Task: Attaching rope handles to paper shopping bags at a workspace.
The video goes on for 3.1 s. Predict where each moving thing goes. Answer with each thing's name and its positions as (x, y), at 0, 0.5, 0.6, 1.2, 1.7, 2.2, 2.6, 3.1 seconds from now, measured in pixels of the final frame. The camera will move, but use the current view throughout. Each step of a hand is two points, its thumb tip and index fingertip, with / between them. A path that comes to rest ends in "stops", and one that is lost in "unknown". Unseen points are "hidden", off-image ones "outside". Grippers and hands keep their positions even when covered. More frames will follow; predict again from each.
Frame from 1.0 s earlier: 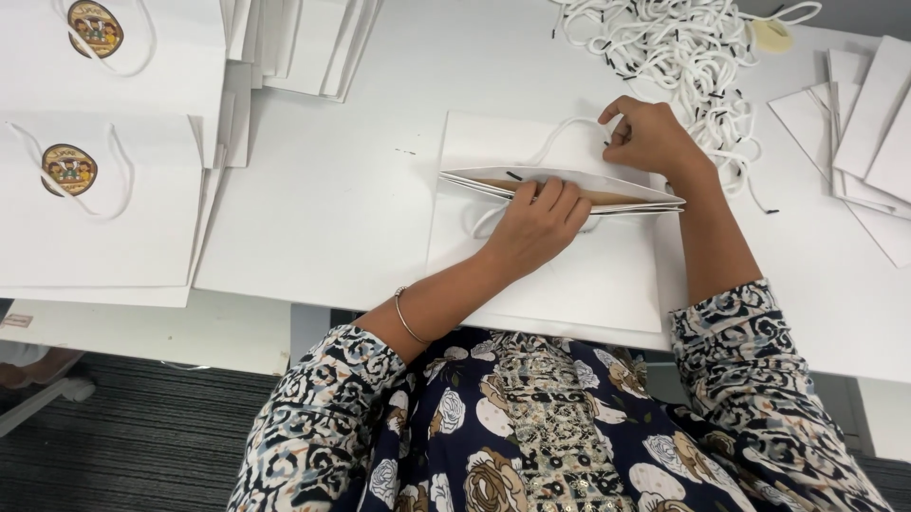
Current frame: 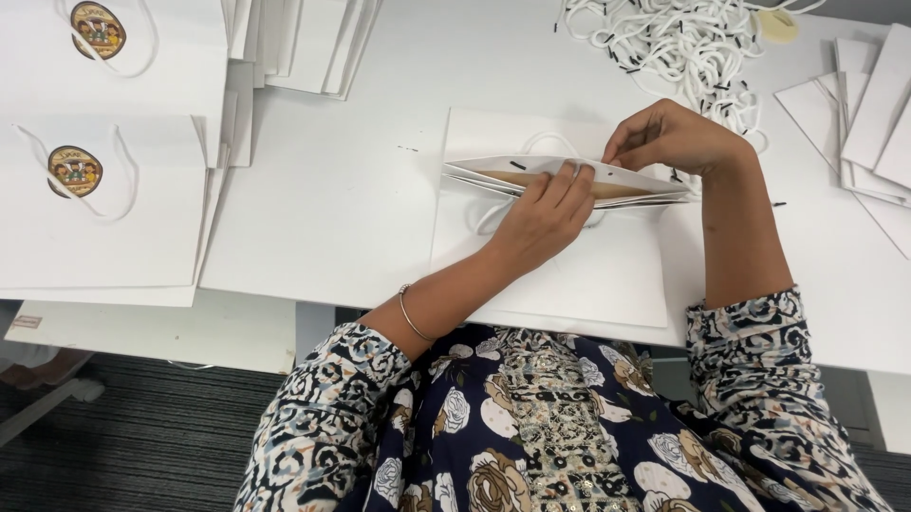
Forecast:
white rope handle with black tips: (561, 141) (560, 142) (560, 143) (563, 144) (568, 150) (583, 153) (627, 110) (596, 140)
left hand: (575, 205)/(574, 190) (575, 203)/(575, 190) (576, 204)/(575, 191) (574, 204)/(574, 190) (576, 206)/(576, 191) (576, 206)/(577, 188) (574, 206)/(575, 192) (571, 192)/(579, 167)
right hand: (622, 170)/(608, 160) (628, 171)/(612, 168) (628, 168)/(610, 165) (617, 182)/(607, 172) (616, 158)/(612, 163) (613, 160)/(605, 157) (648, 102)/(645, 97) (640, 219)/(612, 148)

